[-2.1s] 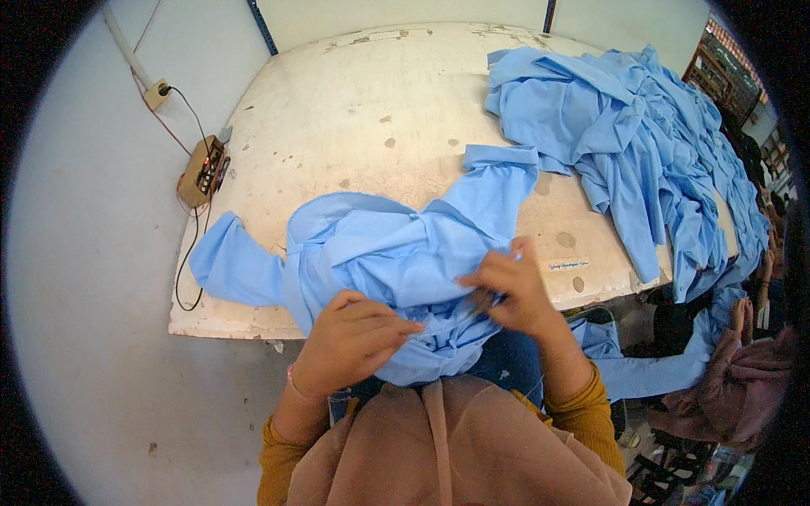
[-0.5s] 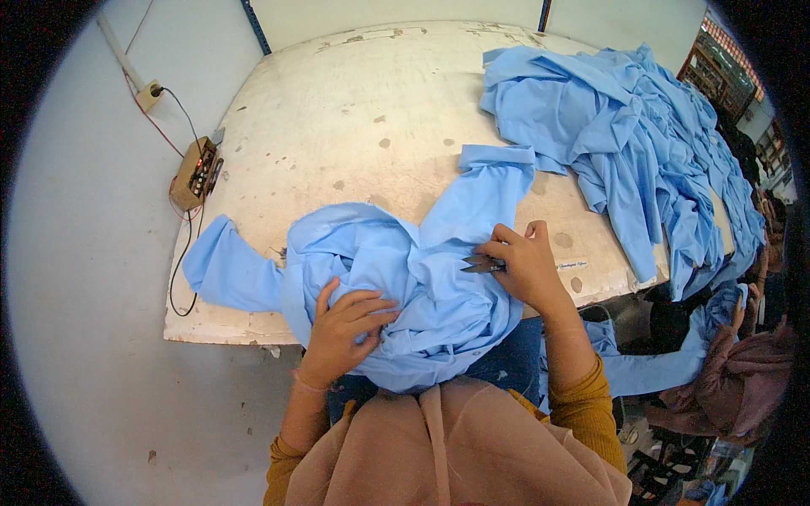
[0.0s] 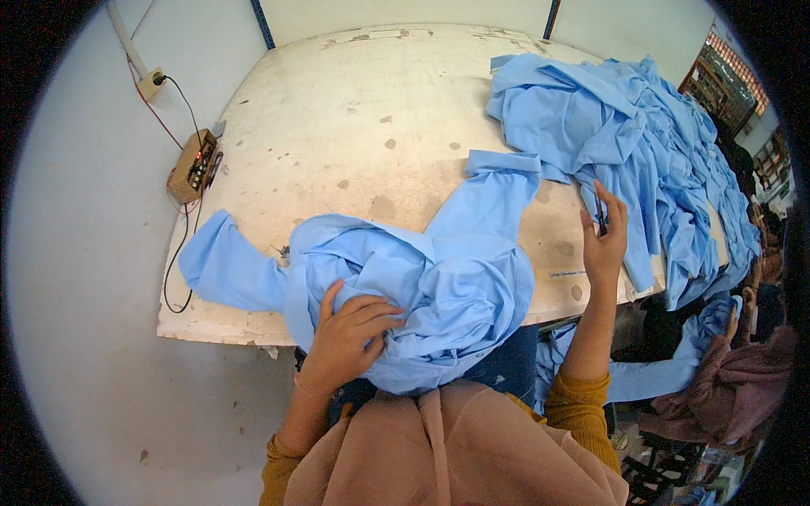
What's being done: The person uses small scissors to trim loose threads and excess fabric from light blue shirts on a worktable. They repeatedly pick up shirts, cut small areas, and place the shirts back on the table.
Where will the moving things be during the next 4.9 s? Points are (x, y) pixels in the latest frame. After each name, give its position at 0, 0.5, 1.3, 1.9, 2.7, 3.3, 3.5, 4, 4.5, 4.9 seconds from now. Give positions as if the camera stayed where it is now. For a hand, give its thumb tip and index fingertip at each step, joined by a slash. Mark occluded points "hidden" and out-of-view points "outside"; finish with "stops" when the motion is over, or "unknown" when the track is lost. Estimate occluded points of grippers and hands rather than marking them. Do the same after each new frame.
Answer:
light blue shirt: (405, 291) (403, 290) (401, 290) (392, 287) (384, 302) (388, 305) (388, 307) (404, 307) (620, 327) (708, 376)
small black thread scissors: (601, 215) (503, 252) (658, 245) (605, 230) (415, 278) (480, 228) (421, 277) (451, 245) (572, 262) (638, 275)
left hand: (380, 335)/(400, 317) (459, 348)/(463, 322) (457, 347)/(464, 322) (460, 347)/(468, 320) (331, 232)/(335, 248) (339, 241)/(339, 255) (354, 246)/(351, 257) (359, 301)/(352, 297) (349, 322)/(333, 286) (363, 295)/(357, 274)
right hand: (582, 209)/(585, 195) (481, 251)/(475, 240) (634, 233)/(638, 215) (568, 229)/(566, 223) (401, 288)/(379, 272) (452, 235)/(443, 228) (410, 266)/(394, 252) (438, 266)/(427, 238) (748, 355)/(765, 336) unknown

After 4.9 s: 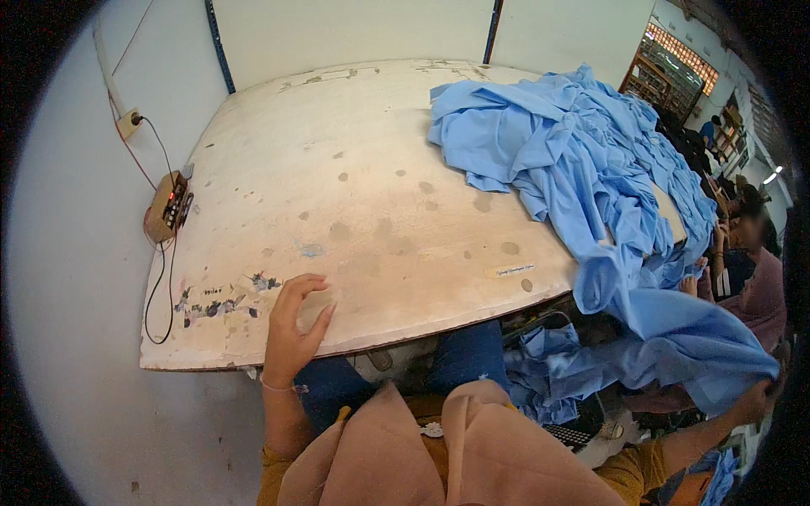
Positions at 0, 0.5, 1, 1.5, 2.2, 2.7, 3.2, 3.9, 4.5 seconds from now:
light blue shirt: (677, 335) (595, 348) (595, 348) (595, 348) hidden hidden hidden hidden hidden
small black thread scissors: (584, 259) (641, 261) (451, 152) (382, 148) (571, 133) (539, 196) (516, 237) (482, 31) (456, 245)
light blue shirt: hidden (498, 120) (467, 119) (370, 115) (442, 178) (455, 202) (416, 242) (367, 98) (354, 194)
bunch of light blue shirts: (500, 139) (500, 139) (463, 143) (351, 168) (303, 172) stops
left hand: (329, 306)/(321, 287) (307, 307)/(300, 294) (315, 307)/(309, 296) (313, 308)/(305, 297) (331, 294)/(311, 265) (255, 292)/(239, 288) (297, 326)/(272, 294) (272, 311)/(243, 309) (313, 322)/(297, 313)
right hand: (763, 366)/(775, 356) (632, 265)/(640, 244) (434, 157)/(457, 140) (356, 152)/(352, 132) (544, 146)/(529, 120) (651, 240)/(648, 234) (502, 243)/(527, 216) (460, 38)/(476, 19) (458, 257)/(450, 241)

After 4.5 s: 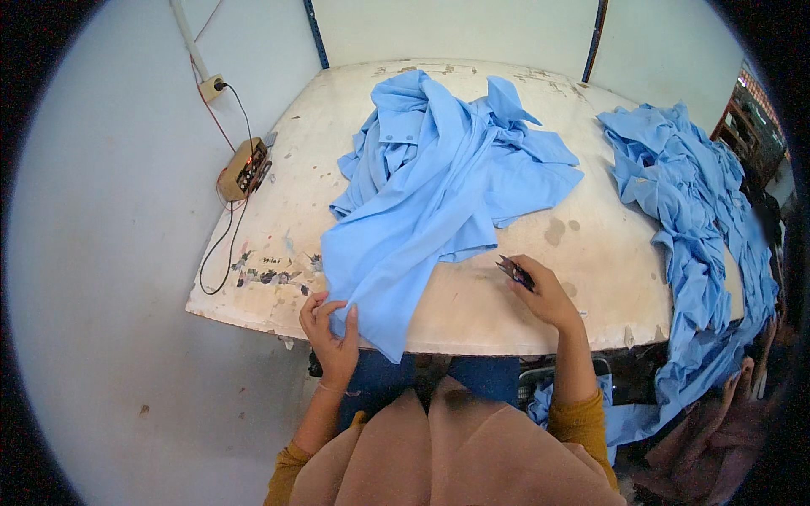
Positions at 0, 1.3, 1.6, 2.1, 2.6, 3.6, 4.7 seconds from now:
small black thread scissors: (516, 272) (462, 394) (472, 368) (500, 362) (520, 335) (479, 376) (455, 357)
light blue shirt: (418, 209) (417, 237) (422, 236) (426, 231) (421, 230) (421, 234) (429, 221)
left hand: (358, 314)/(344, 303) (428, 352)/(432, 339) (422, 350)/(426, 334) (423, 355)/(425, 339) (425, 358)/(423, 343) (427, 352)/(434, 341) (427, 372)/(436, 359)
right hand: (514, 285)/(511, 267) (439, 391)/(439, 374) (446, 371)/(458, 356) (467, 351)/(468, 353) (501, 330)/(499, 330) (458, 384)/(451, 365) (426, 376)/(449, 319)

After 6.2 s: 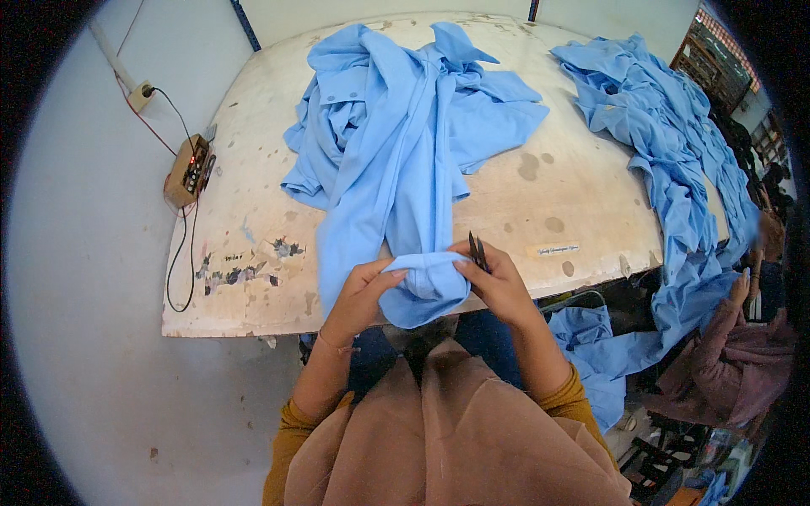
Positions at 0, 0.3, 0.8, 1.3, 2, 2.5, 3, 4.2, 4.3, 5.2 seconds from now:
small black thread scissors: (478, 254) (457, 246) (495, 284) (467, 285) (464, 288) (482, 292) (462, 295) (536, 278) (509, 293) (446, 258)
left hand: (398, 273)/(411, 268) (375, 259)/(399, 253) (391, 269)/(412, 260) (380, 266)/(402, 254) (382, 267)/(404, 255) (388, 269)/(410, 264) (390, 269)/(412, 263) (402, 269)/(420, 267) (400, 269)/(418, 268) (421, 287)/(424, 273)
right hand: (452, 266)/(444, 259) (444, 253)/(446, 234) (454, 299)/(453, 289) (463, 291)/(462, 271) (461, 294)/(455, 276) (474, 298)/(463, 278) (464, 302)/(451, 286) (494, 296)/(489, 298) (525, 295)/(513, 298) (431, 261)/(449, 265)

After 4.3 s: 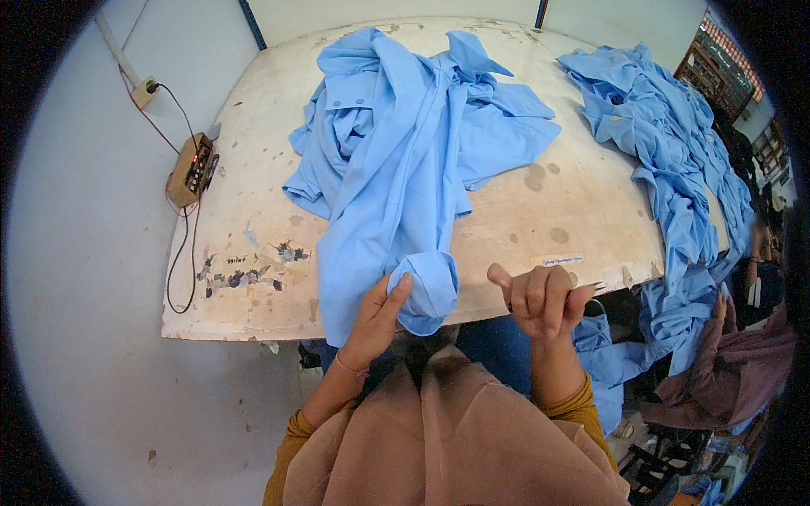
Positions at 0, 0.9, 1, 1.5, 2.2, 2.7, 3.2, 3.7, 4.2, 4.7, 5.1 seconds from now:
small black thread scissors: (516, 305) (453, 268) (457, 268) (464, 271) (483, 290) (487, 293) (497, 282) (518, 282) (564, 298) (575, 290) (598, 310)
light blue shirt: (401, 173) (403, 173) (402, 173) (404, 174) (405, 172) (409, 175) (410, 174) (413, 175) (409, 175) (408, 177) (432, 176)
left hand: (406, 277)/(424, 276) (427, 296)/(430, 281) (427, 296)/(430, 282) (431, 298)/(433, 285) (393, 288)/(406, 259) (397, 289)/(411, 251) (408, 290)/(412, 248) (437, 295)/(439, 278) (444, 299)/(437, 264) (456, 342)/(463, 322) (398, 351)/(390, 306)
right hand: (532, 308)/(520, 310) (439, 271)/(456, 274) (439, 272)/(456, 274) (445, 275)/(461, 273) (455, 291)/(454, 278) (478, 279)/(468, 284) (470, 293)/(465, 274) (494, 284)/(500, 259) (523, 275)/(509, 274) (549, 279)/(566, 271) (573, 320)/(579, 292)

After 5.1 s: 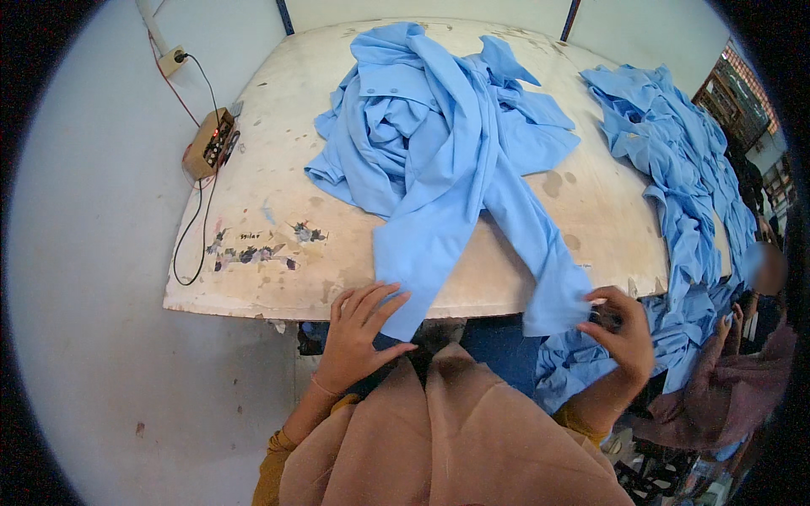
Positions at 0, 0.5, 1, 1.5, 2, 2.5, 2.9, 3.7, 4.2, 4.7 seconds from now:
small black thread scissors: (605, 316) (463, 327) (486, 313) (485, 315) (485, 310) (509, 306) (464, 327) (485, 273) (510, 290) (560, 299)
left hand: (408, 340)/(405, 294) (417, 337)/(420, 325) (322, 331)/(318, 327) (412, 313)/(415, 293) (409, 316)/(386, 286) (417, 325)/(408, 318) (421, 314)/(410, 309) (418, 289)/(432, 273) (424, 283)/(437, 273) (424, 283)/(438, 275)
right hand: (581, 324)/(589, 298) (434, 341)/(438, 315) (470, 313)/(469, 303) (459, 314)/(464, 307) (461, 310)/(466, 301) (475, 316)/(476, 313) (440, 332)/(457, 306) (465, 272)/(465, 257) (475, 285)/(474, 268) (512, 307)/(518, 304)

